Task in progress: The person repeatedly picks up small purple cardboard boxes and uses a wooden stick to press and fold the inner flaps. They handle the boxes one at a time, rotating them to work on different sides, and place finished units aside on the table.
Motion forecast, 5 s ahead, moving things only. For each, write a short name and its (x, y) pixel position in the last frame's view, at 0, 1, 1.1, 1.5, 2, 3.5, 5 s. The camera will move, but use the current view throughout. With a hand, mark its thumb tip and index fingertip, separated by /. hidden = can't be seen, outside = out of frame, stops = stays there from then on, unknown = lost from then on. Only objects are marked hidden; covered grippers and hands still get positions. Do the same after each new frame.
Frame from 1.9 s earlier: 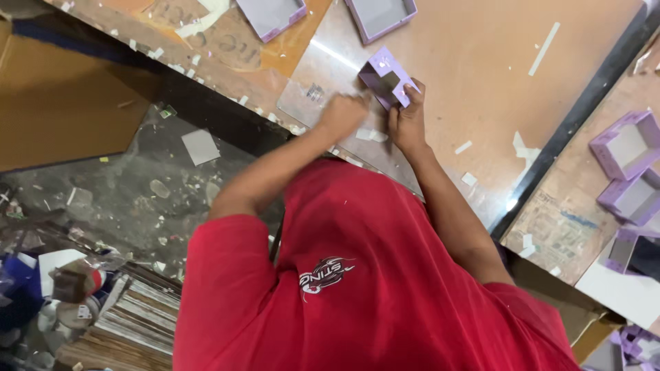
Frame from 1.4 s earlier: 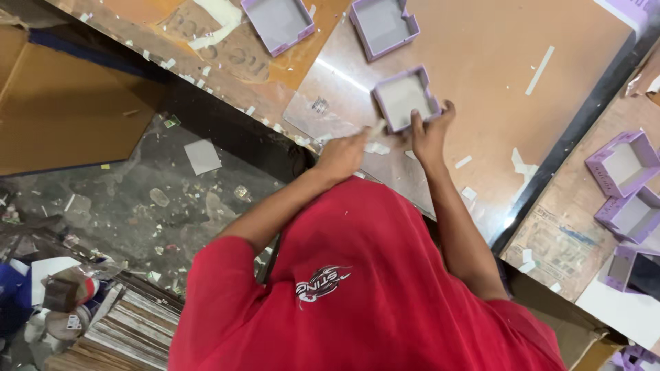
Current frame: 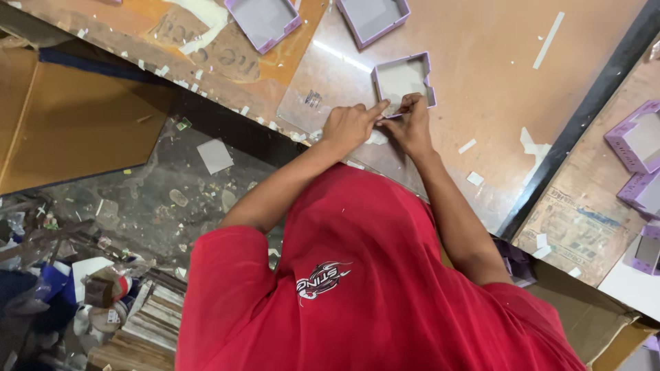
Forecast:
wooden folding stick: (384, 109) (406, 99) (406, 103) (393, 85) (387, 53) (394, 84) (397, 88)
small purple cardboard box: (403, 85) (387, 81) (387, 85) (396, 85) (504, 263) hidden hidden
small purple cardboard box: (372, 16) (372, 16) (372, 16) (372, 16) (383, 2) (410, 101) (428, 76)
left hand: (375, 119)/(385, 102) (389, 113)/(401, 89) (384, 105)/(402, 87) (382, 87)/(383, 80) (389, 61)/(379, 35) (386, 99)/(395, 80) (386, 105)/(393, 93)
right hand: (380, 123)/(406, 102) (406, 105)/(401, 101) (404, 106)/(401, 102) (404, 104)/(414, 94) (518, 278)/(516, 265) (410, 84)/(412, 64) (421, 104)/(438, 81)

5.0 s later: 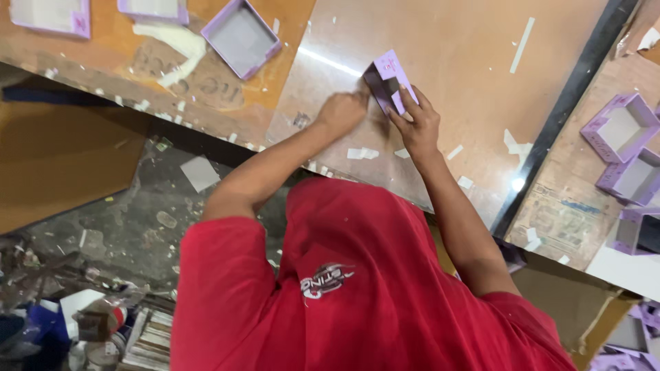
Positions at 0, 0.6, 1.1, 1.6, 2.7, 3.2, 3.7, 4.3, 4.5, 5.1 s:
wooden folding stick: (366, 94) (377, 116) (351, 90) (369, 78) (363, 60) (373, 134) (371, 87) (386, 74) (393, 96) (400, 128)
small purple cardboard box: (390, 83) (387, 83) (392, 106) (395, 104) (393, 102) (392, 99) (395, 100) (383, 114) (385, 113) (383, 107)
left hand: (357, 111)/(362, 99) (368, 123)/(376, 118) (342, 100)/(349, 84) (364, 82)/(373, 65) (360, 72)/(368, 52) (362, 140)/(378, 127) (360, 95)/(372, 78) (369, 84)/(381, 63) (377, 110)/(394, 88) (381, 137)/(398, 116)
right hand: (389, 109)/(402, 86) (389, 112)/(402, 84) (375, 145)/(388, 121) (367, 131)/(369, 129) (363, 133)/(388, 126) (371, 130)/(389, 126) (364, 127)/(385, 120) (399, 131)/(389, 126) stops

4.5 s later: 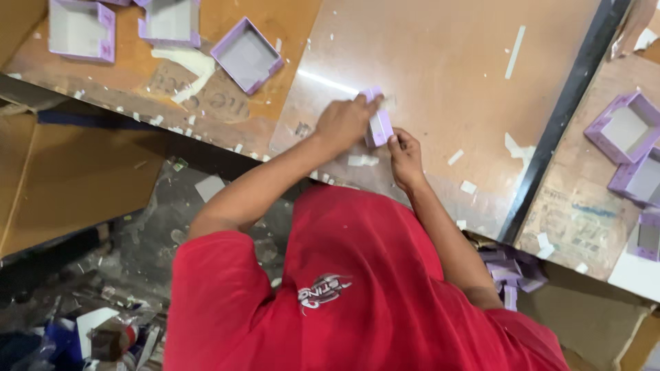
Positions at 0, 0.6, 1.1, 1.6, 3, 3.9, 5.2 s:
wooden folding stick: (382, 102) (391, 132) (257, 86) (349, 121) (351, 106) (346, 88) (354, 105)
small purple cardboard box: (376, 118) (374, 113) (498, 283) hidden hidden hidden hidden
small purple cardboard box: (246, 55) (246, 55) (239, 58) (351, 115) (363, 107) (377, 111) (376, 111)
left hand: (367, 116)/(382, 94) (374, 142)/(388, 121) (258, 99)/(244, 84) (361, 136)/(361, 130) (340, 118)/(346, 101) (340, 97)/(342, 78) (346, 108)/(355, 94)
right hand: (391, 135)/(383, 131) (391, 134)/(384, 132) (512, 287)/(512, 285) (415, 167)/(430, 143) (369, 113)/(369, 86) (351, 142)/(357, 135) (352, 140)/(373, 134)

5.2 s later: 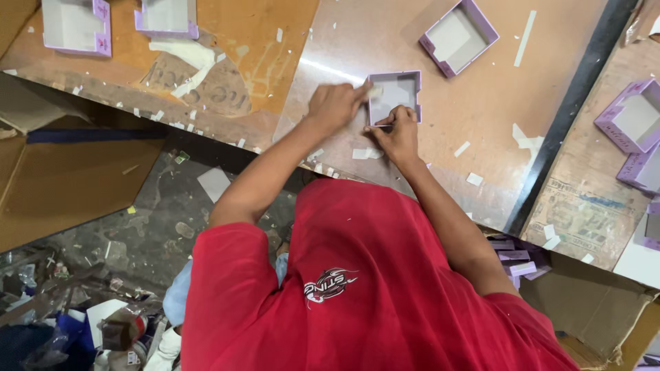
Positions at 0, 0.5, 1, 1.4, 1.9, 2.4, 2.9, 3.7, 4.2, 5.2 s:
wooden folding stick: (371, 93) (377, 119) (352, 60) (371, 75) (385, 78) (314, 72) (314, 74) (318, 104) (385, 104) (389, 110)
small purple cardboard box: (394, 99) (395, 97) (404, 100) (378, 108) (381, 103) (416, 171) hidden hidden hidden hidden
small purple cardboard box: (458, 37) (458, 37) (458, 37) (458, 37) (458, 37) (458, 37) (458, 37) (395, 99) (418, 96) (414, 94)
left hand: (363, 97)/(372, 82) (367, 125)/(377, 109) (346, 69)/(348, 52) (357, 89)/(365, 68) (365, 102)/(378, 79) (309, 81)/(307, 66) (309, 93)/(306, 73) (319, 117)/(310, 101) (370, 120)/(379, 105) (384, 114)/(392, 103)
right hand: (368, 129)/(390, 123) (369, 130)/(392, 124) (382, 127)/(384, 118) (396, 119)/(386, 125) (396, 121)/(389, 130) (446, 182)/(441, 180) (511, 253)/(526, 252) (415, 98)/(433, 81) (426, 99)/(433, 64) (416, 103)/(423, 55)

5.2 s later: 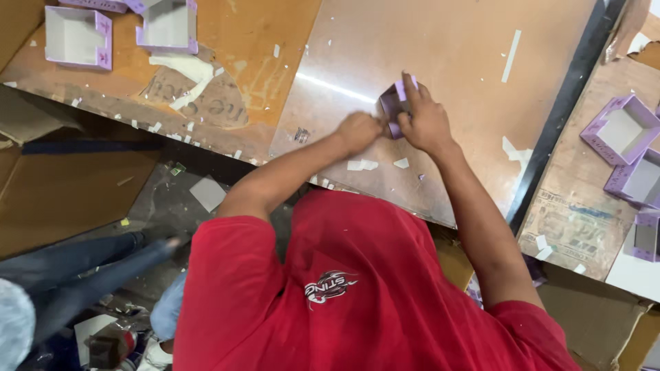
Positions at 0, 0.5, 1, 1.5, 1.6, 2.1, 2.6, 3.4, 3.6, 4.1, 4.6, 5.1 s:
wooden folding stick: (381, 123) (356, 99) (370, 112) (373, 137) (375, 135) (374, 92) (345, 168) (346, 165) (338, 180) (321, 188) (316, 115) (355, 112)
small purple cardboard box: (399, 106) (393, 109) (391, 112) (387, 113) (388, 111) (394, 112) (433, 181) hidden hidden hidden hidden hidden
small purple cardboard box: hidden hidden hidden hidden hidden hidden outside outside outside (378, 4) (351, 89) (332, 100)
left hand: (375, 127)/(383, 116) (349, 106)/(354, 90) (358, 120)/(371, 104) (361, 146)/(370, 129) (361, 146)/(372, 129) (356, 103)/(374, 85) (338, 178)/(345, 161) (340, 172)/(340, 158) (332, 185)/(331, 172) (327, 195)/(318, 191) (326, 118)/(310, 107) (356, 124)/(352, 119)
right hand: (404, 115)/(407, 70) (378, 153)/(386, 134) (374, 143)/(391, 132) (370, 148)/(380, 138) (370, 144)/(382, 141) (371, 139)/(388, 135) (429, 210)/(435, 200) (397, 113)/(410, 84) (362, 36)/outside (370, 55)/(375, 55) (349, 123)/(346, 110) (367, 103)/(363, 92)

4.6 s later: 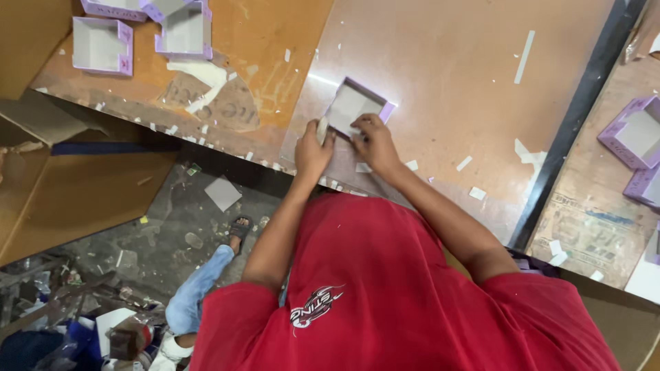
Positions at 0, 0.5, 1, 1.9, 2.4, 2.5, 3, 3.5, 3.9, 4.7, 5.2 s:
wooden folding stick: (322, 130) (359, 129) (359, 126) (363, 120) (348, 133) (353, 143) (365, 123) (377, 114) (375, 108) (379, 118) (347, 132)
small purple cardboard box: (358, 110) (340, 119) (355, 128) (370, 132) (377, 137) (383, 134) (407, 110) (407, 104) (401, 103) (393, 106) (385, 131)
left hand: (331, 133)/(316, 122) (359, 140)/(356, 135) (351, 125)/(358, 113) (353, 119)/(356, 120) (350, 140)/(347, 143) (360, 142)/(359, 150) (356, 132)/(356, 128) (369, 126)/(375, 110) (370, 121)/(373, 108) (378, 126)/(377, 121) (343, 144)/(349, 132)
right hand: (353, 139)/(351, 127) (371, 121)/(368, 110) (379, 128)/(370, 113) (382, 117)/(380, 116) (405, 128)/(413, 107) (395, 142)/(415, 112) (397, 129)/(408, 92) (399, 118)/(405, 97) (398, 119)/(403, 99) (397, 115)/(404, 95) (395, 150)/(406, 125)

